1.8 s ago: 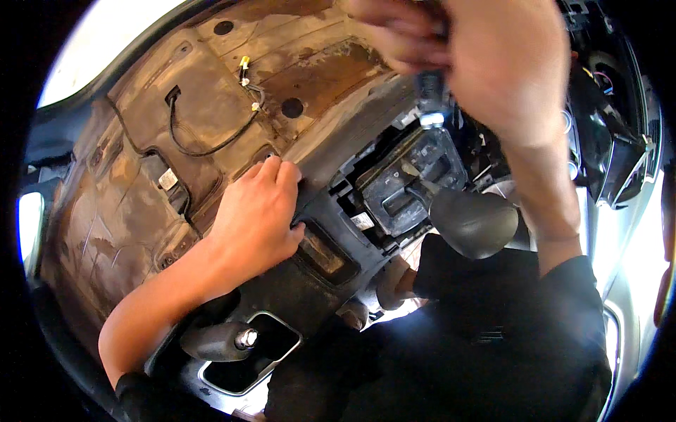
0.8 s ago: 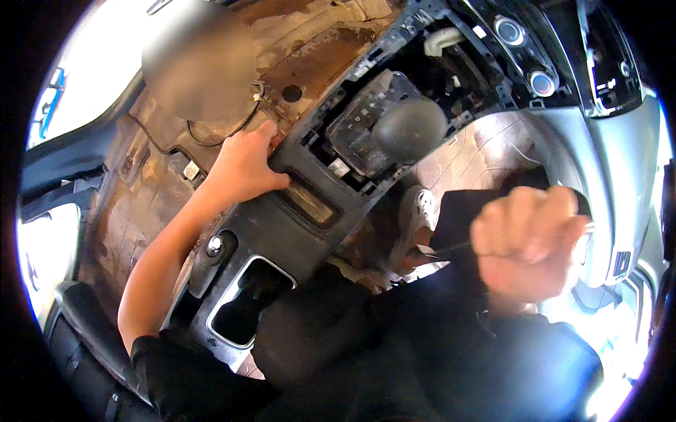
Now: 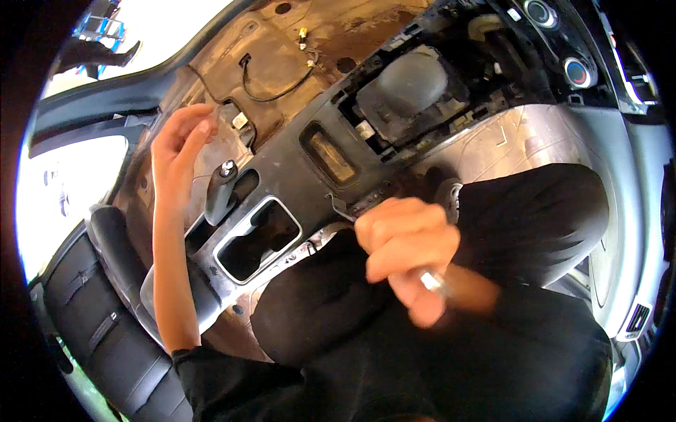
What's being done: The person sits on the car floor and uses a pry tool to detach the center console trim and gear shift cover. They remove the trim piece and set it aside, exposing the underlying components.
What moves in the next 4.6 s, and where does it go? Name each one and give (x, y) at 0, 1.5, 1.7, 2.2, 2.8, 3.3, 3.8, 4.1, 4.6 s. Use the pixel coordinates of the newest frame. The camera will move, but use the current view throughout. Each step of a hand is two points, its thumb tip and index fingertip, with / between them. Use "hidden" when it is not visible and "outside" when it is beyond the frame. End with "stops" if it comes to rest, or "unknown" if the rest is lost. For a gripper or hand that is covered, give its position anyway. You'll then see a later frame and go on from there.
metal pry tool: (375, 234) (385, 269) (387, 268) (389, 277) (379, 270) (384, 260) (389, 249) (380, 240) (349, 244)
left hand: (206, 124)/(209, 110) (302, 237)/(322, 180) (277, 258)/(266, 232) (278, 264)/(265, 247) (272, 274)/(265, 248) (261, 278)/(258, 261) (262, 281)/(255, 270) (258, 287)/(253, 276) (260, 287)/(253, 278)
right hand: (418, 335)/(382, 275) (346, 322)/(362, 294) (349, 328)/(365, 298) (355, 338)/(372, 307) (347, 326)/(361, 293) (356, 312)/(365, 281) (354, 296)/(366, 267) (339, 284)/(352, 262) (334, 246)/(349, 245)

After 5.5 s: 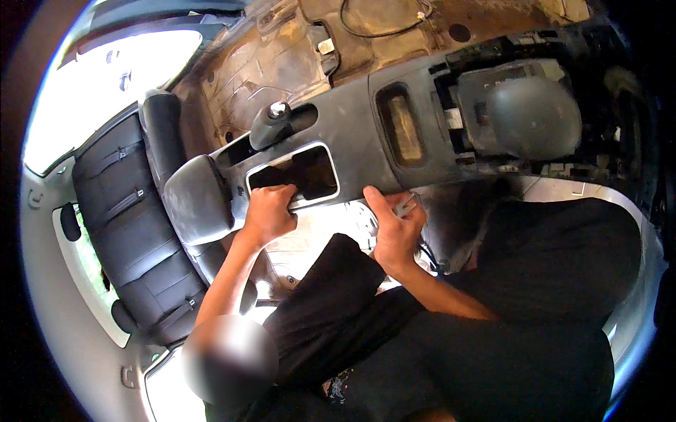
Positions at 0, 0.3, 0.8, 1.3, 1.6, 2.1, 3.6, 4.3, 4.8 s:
metal pry tool: (406, 209) (399, 216) (399, 216) (396, 212) (406, 205) (426, 217) (431, 208) (433, 208) (425, 202)
left hand: (289, 211)/(290, 199) (287, 215)/(286, 201) (295, 213)/(294, 192) (345, 206)/(328, 196) (357, 201)/(332, 188) (357, 202)/(331, 191) (337, 200)/(308, 207) (343, 198)/(311, 206) (351, 198)/(320, 201)
right hand: (370, 190)/(379, 209) (362, 192)/(374, 210) (368, 191)/(378, 207) (376, 191)/(378, 207) (388, 188)/(385, 204) (400, 196)/(401, 193) (412, 180)/(410, 207) (407, 182)/(408, 202) (407, 176)/(398, 196)

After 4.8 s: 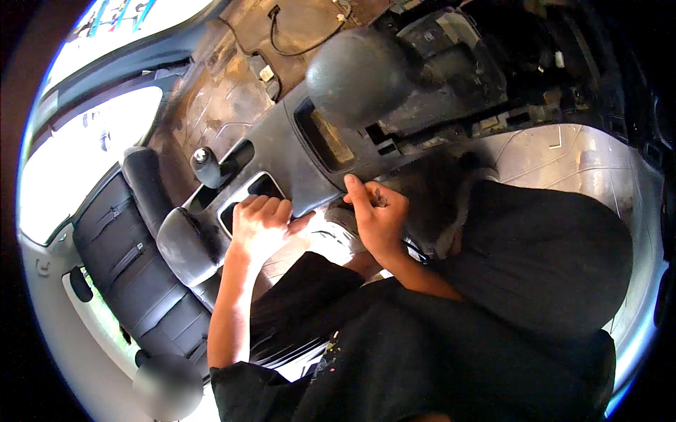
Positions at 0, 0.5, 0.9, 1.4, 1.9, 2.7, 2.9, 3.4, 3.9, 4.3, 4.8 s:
metal pry tool: (376, 199) (373, 198) (369, 195) (357, 188) (263, 123) (214, 87) (231, 101) (218, 117) (161, 82) (230, 56) (301, 42)
left hand: (308, 212)/(278, 222) (309, 111)/(283, 102) (319, 116)/(286, 107) (317, 136)/(289, 100) (304, 135)/(283, 98) (309, 115)/(281, 77) (317, 129)/(293, 83) (308, 128)/(290, 99) (310, 117)/(297, 95) (305, 112)/(304, 104) (300, 105)/(304, 87)
right hand: (349, 179)/(349, 200) (355, 178)/(357, 195) (338, 185)/(334, 200) (503, 137)/(407, 193) (270, 6)/(266, 84) (171, 10)/(202, 53) outside/(230, 48) (153, 34)/(207, 66) (128, 81)/(182, 91) (142, 82)/(179, 72) outside

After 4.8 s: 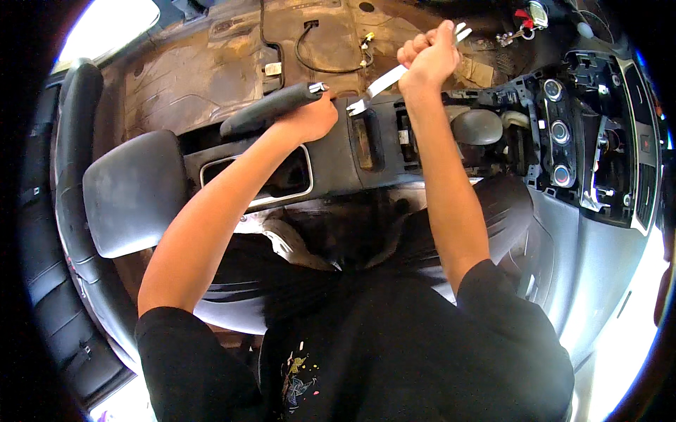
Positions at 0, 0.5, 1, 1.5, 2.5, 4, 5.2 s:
metal pry tool: (397, 74) (346, 3) (328, 38) (341, 38) (321, 65) (336, 42) (312, 72)
left hand: (326, 109)/(330, 98) (323, 110)/(322, 99) (313, 109)/(314, 102) (315, 105)/(320, 93) (312, 108)/(319, 92) (308, 109)/(315, 94) (308, 109)/(310, 89)
right hand: (450, 23)/(433, 43) outside outside/(320, 0) outside/(335, 4) (319, 6)/(312, 25) outside/(304, 8) (312, 14)/(303, 30)

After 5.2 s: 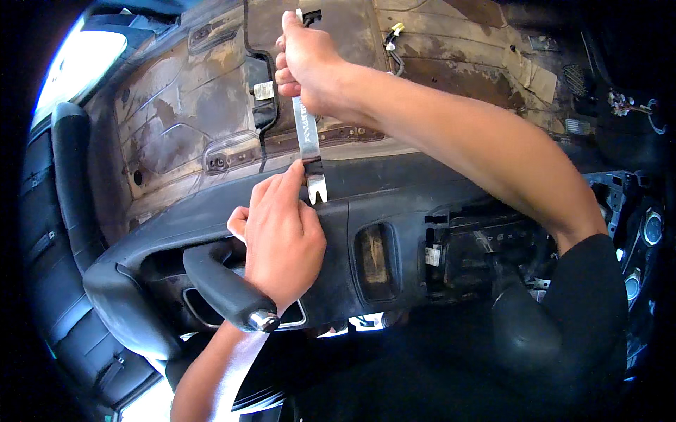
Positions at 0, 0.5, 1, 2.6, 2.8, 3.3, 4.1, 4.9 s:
metal pry tool: (304, 116) (297, 114) (283, 126) (231, 107) (255, 109) (291, 113) (307, 136) (282, 137)
left hand: (294, 204)/(297, 161) (299, 198)/(297, 155) (313, 137)/(319, 160) (316, 177)/(307, 146) (308, 187)/(304, 170) (326, 126)/(309, 140) (285, 217)/(283, 208) (289, 208)/(288, 192)
right hand: (292, 15)/(280, 48) outside/(265, 34) outside/(234, 46) (148, 14)/(214, 115) (76, 169)/(192, 188) outside/(259, 44) (295, 52)/(288, 72) (292, 17)/(279, 34)

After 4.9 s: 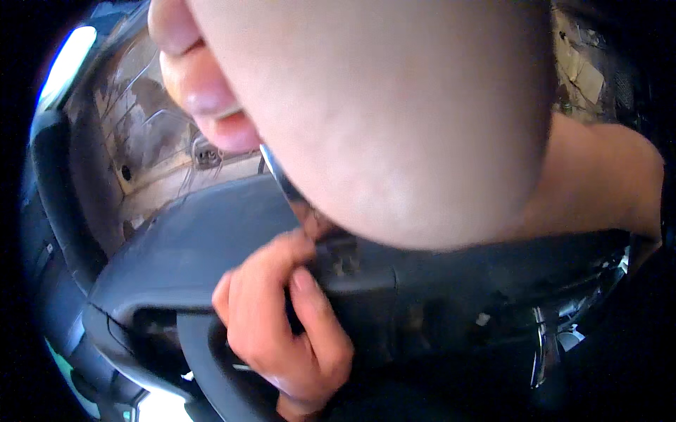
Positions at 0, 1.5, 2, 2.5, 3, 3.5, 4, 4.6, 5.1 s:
metal pry tool: (281, 177) hidden (300, 163) (305, 138) (337, 78) (404, 177) (415, 201) (356, 154) (332, 136)
left hand: (304, 281)/(299, 251) (313, 181)/(281, 174) (374, 202)/(371, 172) (359, 170)/(351, 156) (315, 168)/(317, 165) (338, 290)/(333, 269) (329, 293)/(327, 269) (442, 240)/(411, 192) (402, 173)/(405, 163)

